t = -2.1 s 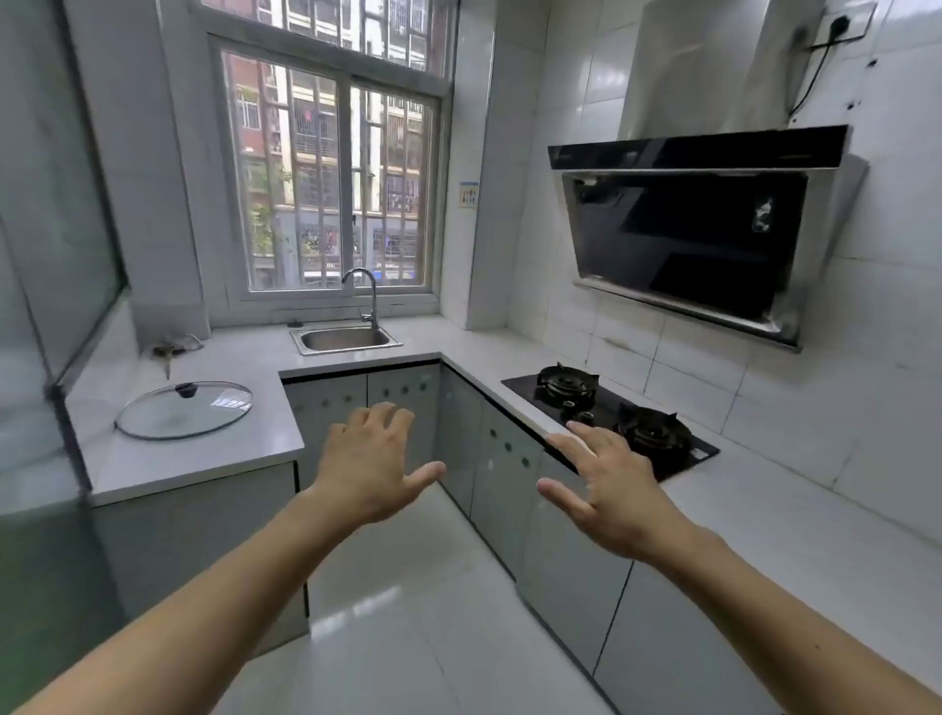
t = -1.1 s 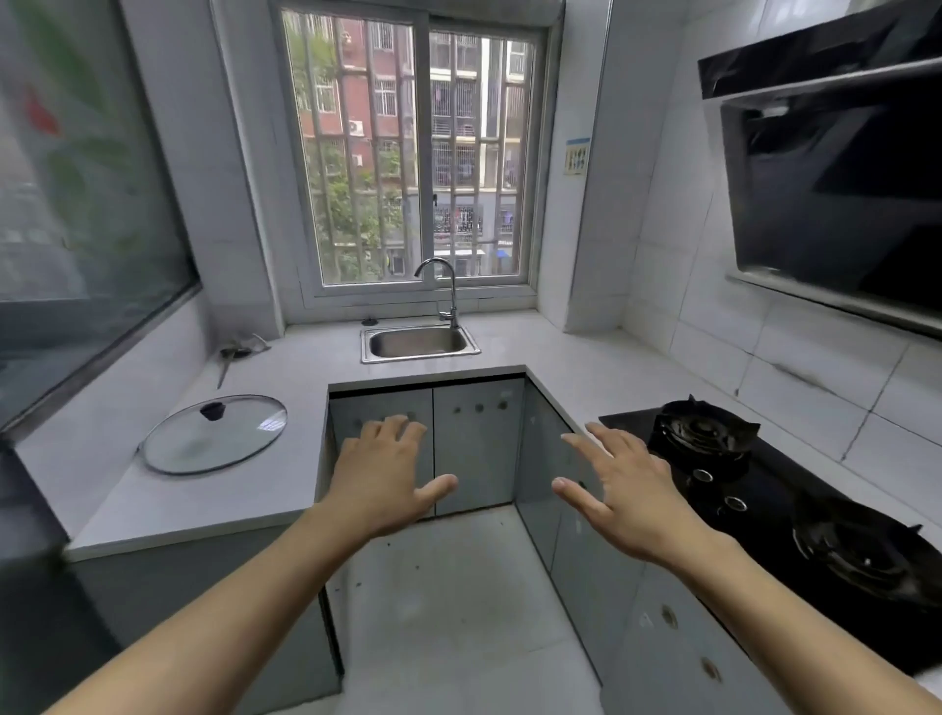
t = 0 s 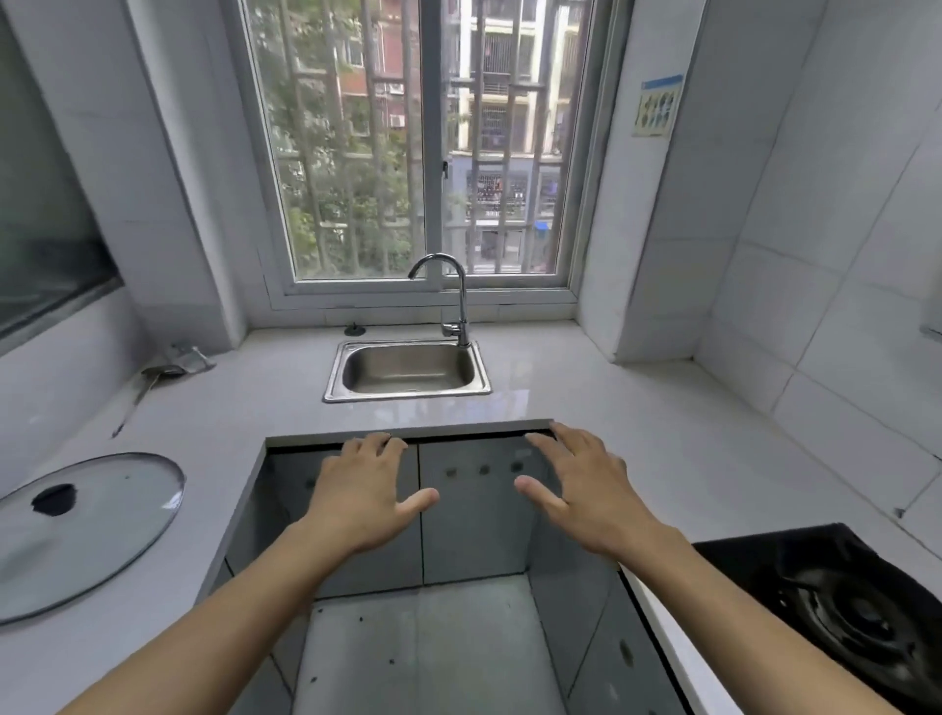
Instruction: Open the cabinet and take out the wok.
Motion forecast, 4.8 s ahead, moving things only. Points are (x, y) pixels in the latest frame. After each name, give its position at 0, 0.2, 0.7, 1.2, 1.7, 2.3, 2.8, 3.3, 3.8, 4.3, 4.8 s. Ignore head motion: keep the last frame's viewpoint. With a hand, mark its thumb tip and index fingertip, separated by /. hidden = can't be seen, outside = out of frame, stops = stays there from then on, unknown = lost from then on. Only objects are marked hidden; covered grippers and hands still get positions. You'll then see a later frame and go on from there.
grey cabinet door, right-hinged: (265, 538) (265, 538) (265, 538) (265, 538) (265, 538) (265, 538) (265, 538) (265, 538) (252, 525) (258, 510) (279, 505)
left hand: (436, 487)/(406, 440) (433, 446)/(399, 411) (370, 380)/(337, 363) (290, 399)/(251, 396) (262, 440)/(213, 455) (229, 498)/(182, 513) (234, 514)/(197, 527) (238, 538)/(202, 540) (242, 544)/(204, 539) (247, 547)/(202, 541) (257, 538)/(215, 536)
right hand: (515, 476)/(529, 430) (507, 431)/(512, 400) (421, 364)/(421, 348) (340, 379)/(329, 371) (302, 401)/(284, 394) (276, 454)/(258, 447) (257, 483)/(251, 485) (251, 491)/(245, 525) (248, 491)/(243, 530) (259, 493)/(246, 521) (288, 527)/(290, 517)

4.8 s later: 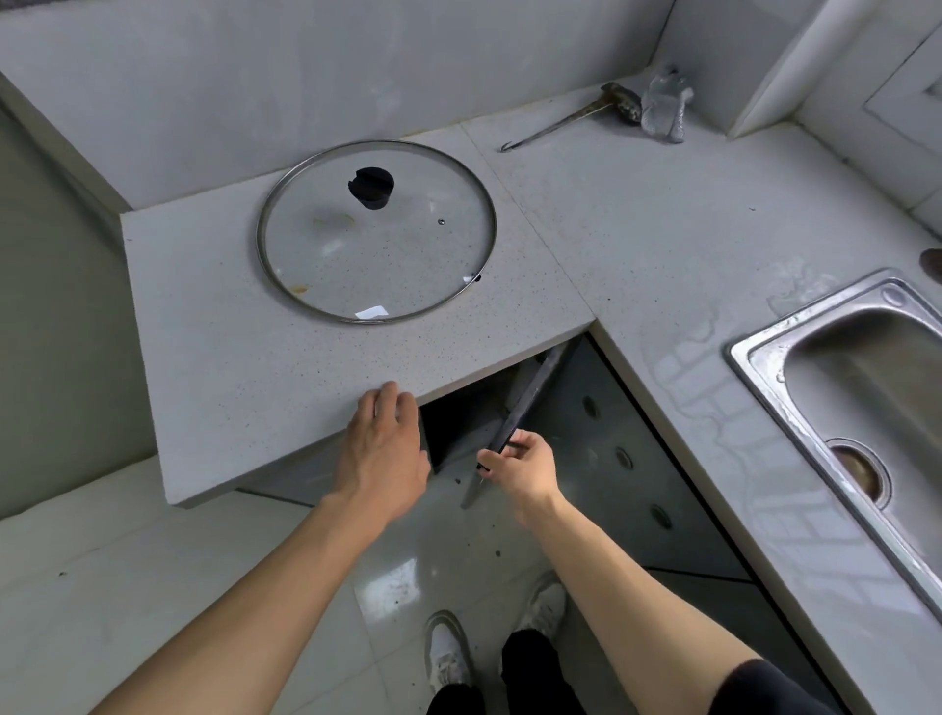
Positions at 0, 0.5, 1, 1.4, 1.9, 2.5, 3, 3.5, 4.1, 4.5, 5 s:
grey cabinet door, right-hinged: (511, 417) (533, 430) (556, 438) (591, 434) (581, 446) stops
grey cabinet door, left-hinged: (316, 475) (316, 475) (316, 475) (316, 475) (316, 475) (316, 475) (316, 475) (340, 470) (344, 475) (345, 491) (341, 513)
left hand: (428, 449)/(405, 395) (426, 451)/(404, 399) (461, 437)/(444, 389) (517, 445)/(506, 410) (500, 438)/(489, 396) (437, 456)/(403, 419) (354, 429)/(393, 427) (333, 432)/(381, 424) (396, 438)/(393, 445) (421, 474)/(392, 496) (422, 526)/(338, 525)
right hand: (480, 460)/(499, 448) (531, 482)/(559, 454) (601, 515)/(591, 494) (626, 515)/(641, 490) (606, 510)/(628, 463) (503, 444)/(508, 383) (475, 395)/(458, 352) (482, 415)/(455, 359) (488, 424)/(457, 357) (493, 422)/(456, 357) (426, 478)/(397, 417)

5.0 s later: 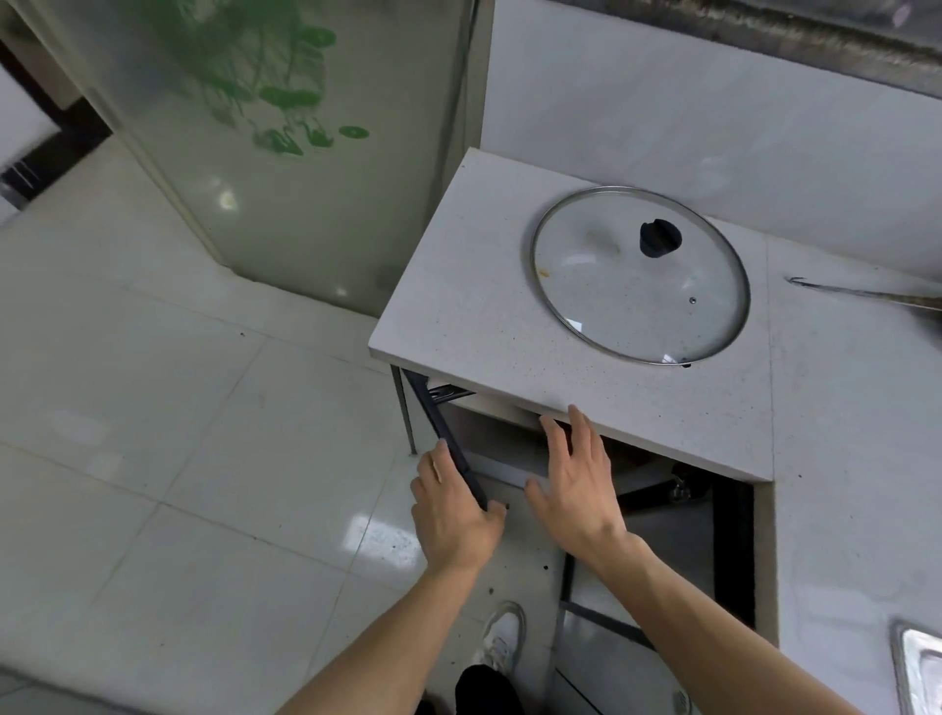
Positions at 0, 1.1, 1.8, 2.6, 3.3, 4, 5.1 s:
black wok with long handle: (556, 423) (556, 423) (556, 423) (556, 423) (561, 427) (553, 453) (555, 534)
grey cabinet door, left-hinged: (439, 445) (383, 441) (376, 459) stops
left hand: (500, 504)/(448, 449) (344, 541)/(341, 466) (453, 475)/(451, 445) (495, 423)/(493, 396) (480, 414)/(495, 399) (465, 454)/(486, 439) (426, 550)/(465, 522)
right hand: (533, 474)/(549, 414) (472, 490)/(488, 439) (531, 512)/(551, 472) (532, 441)/(544, 417) (546, 437)/(551, 427) (555, 467)/(562, 464) (543, 585)/(560, 571)

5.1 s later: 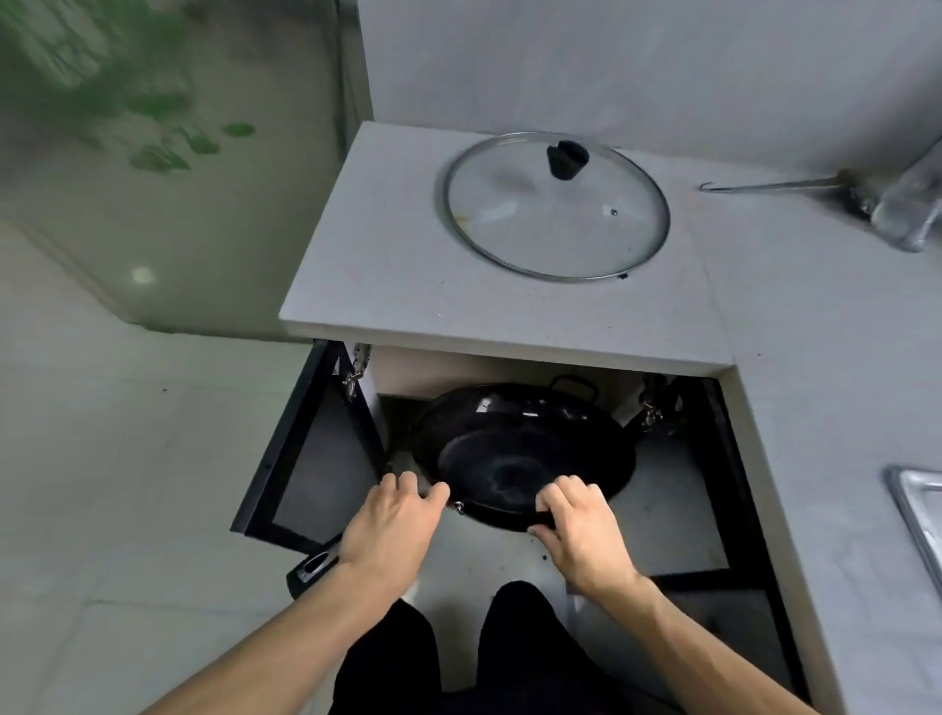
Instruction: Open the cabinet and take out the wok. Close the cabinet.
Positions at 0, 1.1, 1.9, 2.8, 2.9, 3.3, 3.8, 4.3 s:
black wok with long handle: (521, 454) (560, 569) outside (921, 221) (901, 213) (876, 205) (870, 229) (848, 254)
left hand: (389, 531)/(429, 489) (231, 587)/(342, 544) (450, 456)/(570, 438) (676, 199)/(765, 171) (675, 185)/(760, 159) (680, 183)/(749, 160) (658, 254)/(724, 234) (641, 282)/(694, 270)
right hand: (531, 541)/(544, 519) (531, 693)/(568, 682) (825, 707)/outside (880, 332)/outside (865, 314)/(922, 283) (828, 299)/(883, 268) (822, 336)/(878, 309) (816, 375)/(839, 346)

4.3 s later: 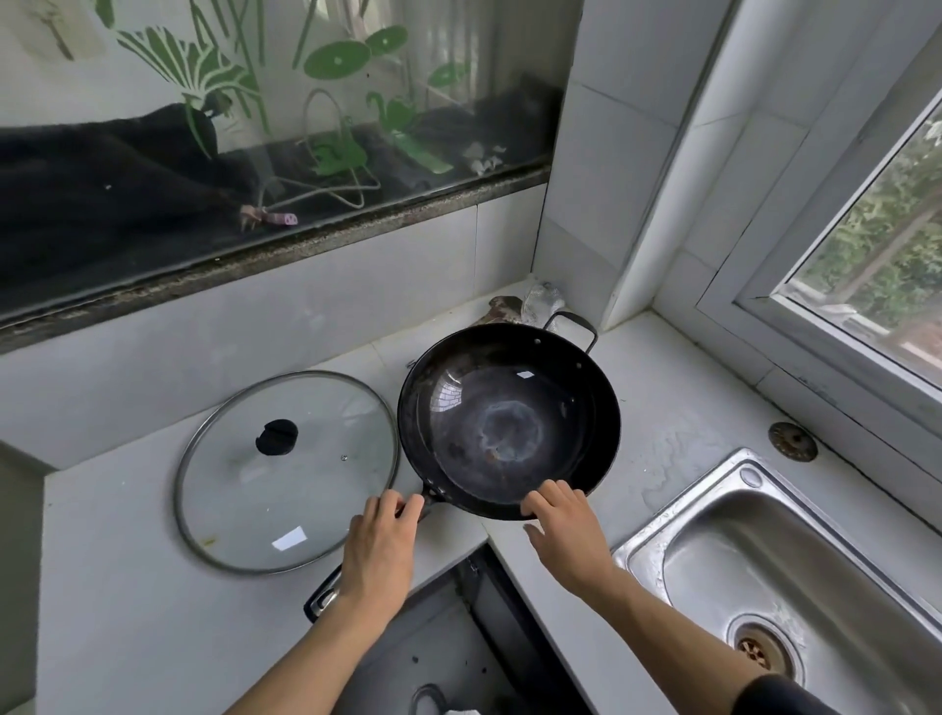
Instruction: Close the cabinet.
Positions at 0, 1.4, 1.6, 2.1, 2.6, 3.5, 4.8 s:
left hand: (379, 564)/(413, 524) outside outside outside outside outside outside/(259, 697)
right hand: (530, 542)/(528, 523) outside outside outside outside outside outside/(289, 669)

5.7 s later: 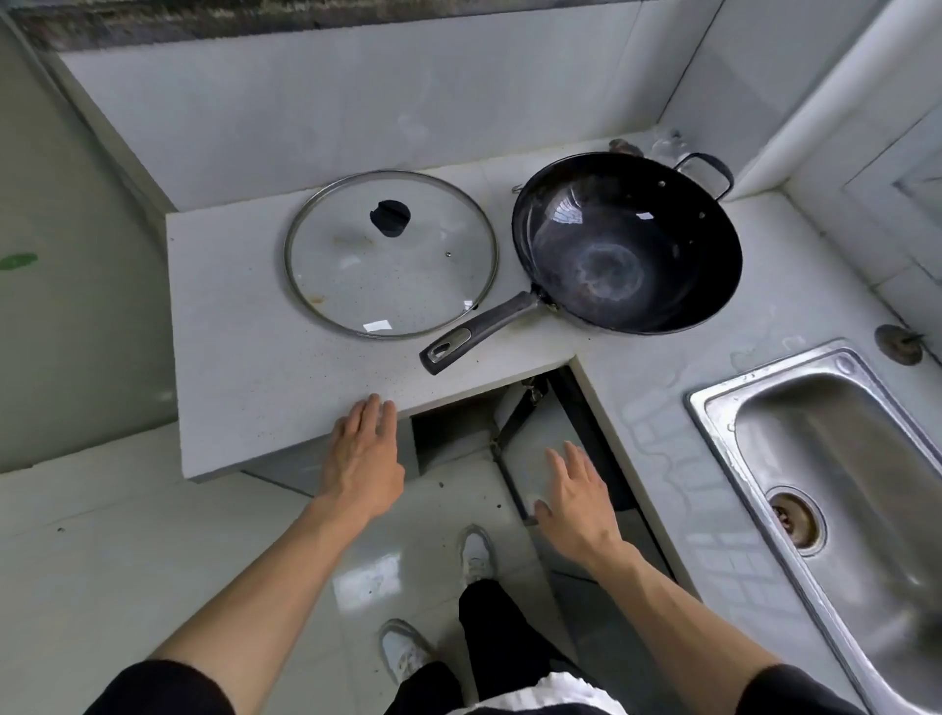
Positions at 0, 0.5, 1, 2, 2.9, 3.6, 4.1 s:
grey cabinet door, right-hinged: (548, 442) (552, 448) (545, 450) (503, 447) (475, 423) (484, 421) (465, 428)
left hand: (391, 460)/(385, 397) (390, 466)/(385, 401) (385, 465)/(383, 395) (381, 465)/(380, 394) (371, 456)/(371, 409) (361, 459)/(370, 404) (360, 433)/(366, 401)
right hand: (538, 496)/(552, 443) (561, 503)/(592, 456) (543, 514)/(578, 465) (542, 451)/(504, 471) (499, 410)/(453, 421) (491, 393)/(448, 407) (525, 387)/(465, 389)

